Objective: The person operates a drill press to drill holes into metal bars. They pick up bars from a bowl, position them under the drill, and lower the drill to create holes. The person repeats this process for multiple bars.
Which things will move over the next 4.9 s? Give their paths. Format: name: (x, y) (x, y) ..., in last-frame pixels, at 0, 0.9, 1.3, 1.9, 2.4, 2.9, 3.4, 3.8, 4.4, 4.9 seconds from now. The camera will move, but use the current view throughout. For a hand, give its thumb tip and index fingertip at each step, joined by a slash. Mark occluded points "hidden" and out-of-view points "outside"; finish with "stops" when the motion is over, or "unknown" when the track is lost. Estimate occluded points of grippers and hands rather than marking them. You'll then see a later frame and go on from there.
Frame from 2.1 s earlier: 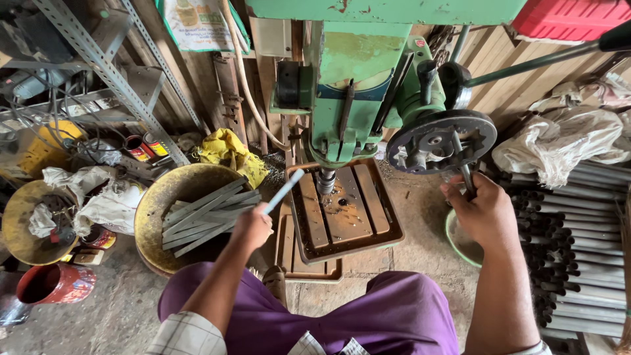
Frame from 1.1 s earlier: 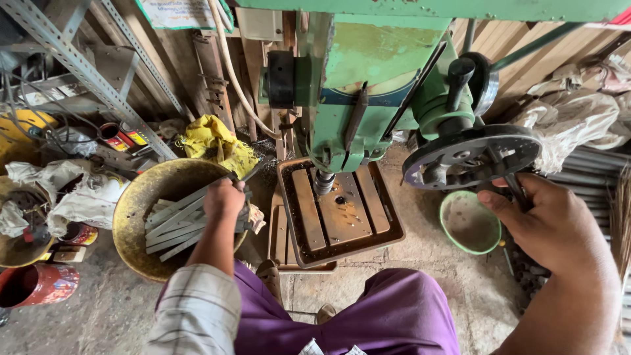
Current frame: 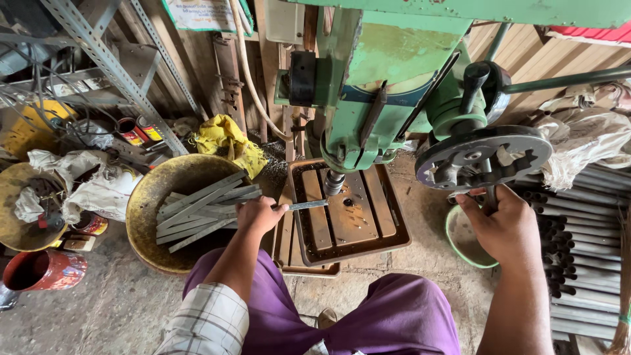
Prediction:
flat grey metal bar: (286, 208) (287, 208) (288, 207) (299, 205) stops
left hand: (288, 206)/(276, 205) (289, 206)/(277, 207) (289, 206)/(276, 204) (297, 205)/(292, 208) (300, 204)/(293, 205) (298, 204)/(292, 208) (298, 206)/(291, 205) (297, 207)/(293, 208) stops
right hand: (460, 200)/(475, 197) (457, 197)/(470, 199) (450, 185)/(461, 191) (451, 190)/(465, 191) (451, 191)/(466, 194) (450, 187)/(462, 197) (460, 180)/(462, 187) (460, 180)/(462, 186) (458, 179)/(461, 191) (458, 179)/(459, 191)

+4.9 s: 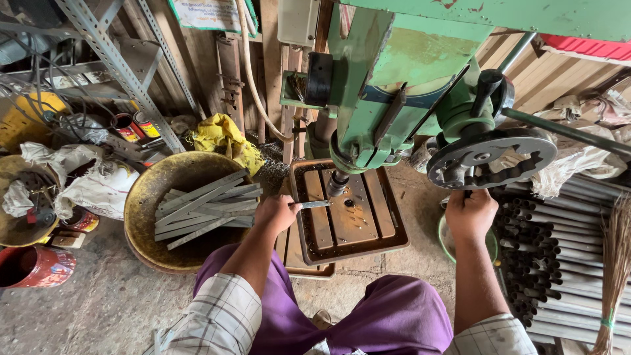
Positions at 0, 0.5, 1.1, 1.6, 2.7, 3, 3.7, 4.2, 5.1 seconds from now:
drill press feed handwheel with levers: (488, 159) (488, 160) (491, 159) (488, 151) (504, 171) (492, 164) (478, 160) (483, 162) (477, 161)
flat grey metal bar: (302, 205) (302, 205) (300, 206) (299, 223) hidden hidden hidden hidden hidden
flat grey metal bar: hidden hidden hidden hidden (215, 208) (291, 200) (304, 207) stops
left hand: (299, 206)/(295, 209) (300, 206)/(295, 208) (298, 206)/(293, 208) (294, 223)/(288, 225) (213, 216)/(216, 215) (283, 202)/(279, 209) (305, 205)/(293, 209) (304, 205)/(292, 212) (303, 206)/(292, 215)
right hand: (460, 181)/(460, 192) (460, 181)/(459, 191) (461, 189)/(462, 197) (475, 199)/(482, 204) (466, 208)/(476, 211) (469, 205)/(476, 204) (461, 200)/(471, 199) (459, 200)/(470, 200) (461, 186)/(462, 194)

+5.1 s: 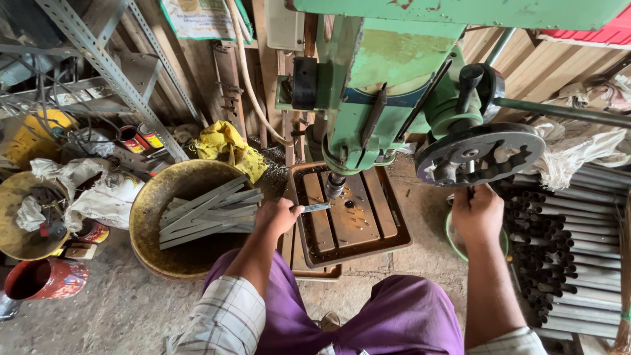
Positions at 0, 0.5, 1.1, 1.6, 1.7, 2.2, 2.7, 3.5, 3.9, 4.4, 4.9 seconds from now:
flat grey metal bar: (304, 209) (305, 208) (304, 208) (304, 208) (304, 208) (304, 208) (304, 208) (305, 213) (285, 204) (288, 196) (283, 217)
left hand: (303, 207)/(293, 217) (303, 206)/(292, 215) (303, 206)/(294, 211) (303, 206)/(292, 208) (303, 206)/(292, 206) (304, 207)/(292, 208) (304, 206)/(293, 209) (305, 213)/(294, 220) (275, 215)/(276, 218) (292, 208)/(294, 210) (286, 217)/(275, 222)
right hand: (461, 181)/(462, 189) (467, 187)/(470, 188) (460, 179)/(461, 183) (456, 177)/(460, 181) (457, 177)/(460, 181) (455, 177)/(459, 183) (455, 175)/(459, 182) (482, 195)/(488, 198) (478, 194)/(489, 197) (483, 192)/(490, 194) (477, 192)/(482, 193)

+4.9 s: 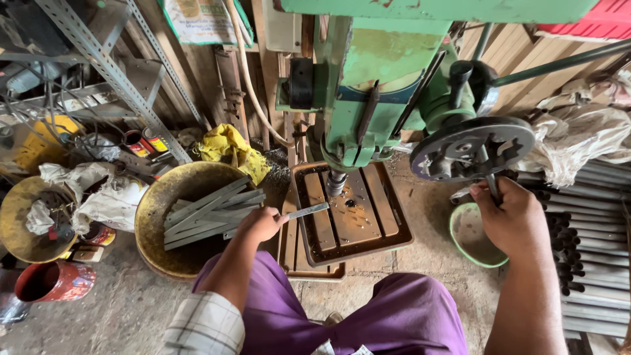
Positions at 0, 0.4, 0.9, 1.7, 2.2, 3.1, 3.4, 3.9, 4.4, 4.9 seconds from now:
flat grey metal bar: (284, 218) (292, 210) (293, 210) (293, 210) (297, 210) (303, 209) stops
left hand: (287, 218)/(276, 224) (290, 207)/(278, 208) (291, 207)/(278, 207) (291, 206)/(279, 211) (292, 210)/(287, 211) (301, 208)/(298, 209) stops
right hand: (474, 190)/(480, 191) (472, 188)/(478, 189) (469, 188)/(473, 189) (466, 187)/(471, 192) (461, 182)/(465, 188) (459, 176)/(463, 185) (458, 178)/(462, 186) (458, 176)/(462, 182) (457, 176)/(459, 179) (447, 169)/(450, 160)

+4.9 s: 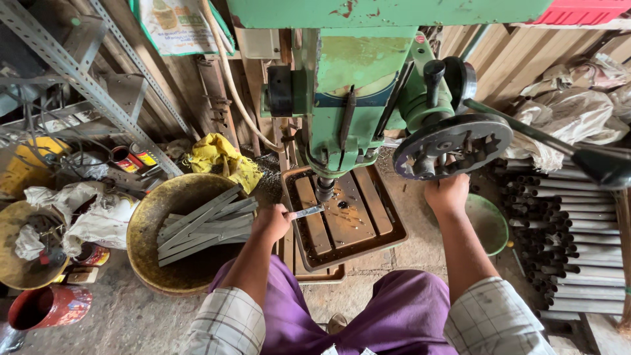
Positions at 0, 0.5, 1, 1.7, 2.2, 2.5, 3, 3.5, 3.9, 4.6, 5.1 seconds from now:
drill press feed handwheel with levers: (451, 147) (459, 141) (462, 139) (456, 139) (461, 140) (459, 135) (470, 137) (501, 165) (497, 162) stops
flat grey metal bar: (296, 215) (299, 212) (299, 210) (299, 212) (296, 216) (233, 235) hidden hidden hidden hidden hidden
flat grey metal bar: hidden hidden hidden hidden hidden hidden hidden hidden (199, 220) (202, 221) (207, 188)
left hand: (295, 213)/(290, 211) (295, 212)/(289, 215) (297, 208)/(290, 209) (296, 210)/(290, 212) (293, 213)/(287, 214) (236, 229)/(234, 229) (200, 249)/(190, 240) (195, 217)/(197, 208) (195, 224)/(194, 222) (226, 229)/(222, 224) (207, 194)/(206, 183)
right hand: (432, 164)/(435, 154) (474, 177)/(478, 171) (482, 179)/(467, 174) (477, 180)/(461, 172) (477, 179)/(464, 173) (475, 175)/(463, 171) (470, 172)/(474, 186) (487, 185)/(503, 211) (487, 182)/(500, 206) (483, 186)/(487, 201) (478, 189)/(486, 205)

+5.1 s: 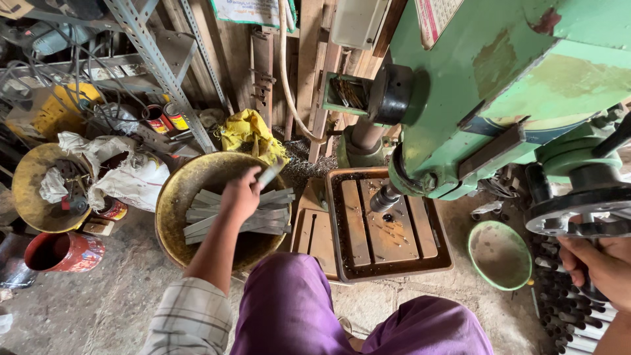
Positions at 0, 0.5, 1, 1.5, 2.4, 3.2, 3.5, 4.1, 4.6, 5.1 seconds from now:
drill press feed handwheel with levers: (590, 211) (588, 213) (601, 212) (582, 205) (601, 217) (587, 208) (588, 206) (579, 198) (573, 193) (560, 191)
flat grey metal bar: (262, 180) (299, 127) (337, 172) (350, 180) (342, 178) (352, 178) stops
flat grey metal bar: hidden hidden hidden hidden hidden (239, 216) (239, 193) (346, 220) stops
left hand: (259, 186)/(259, 173) (264, 117)/(262, 113) (321, 172)/(318, 173) (337, 182)/(343, 187) (319, 182)/(313, 172) (245, 231)/(247, 223) (237, 198)/(241, 194) (347, 218)/(336, 220) stops
right hand: (565, 237)/(570, 255) (564, 239)/(557, 231) (563, 240)/(559, 233) (556, 235)/(550, 242) (556, 242)/(558, 245) (554, 236)/(551, 250) (555, 236)/(550, 246) (557, 231)/(565, 252) (556, 228)/(560, 246) (533, 216)/(540, 234)

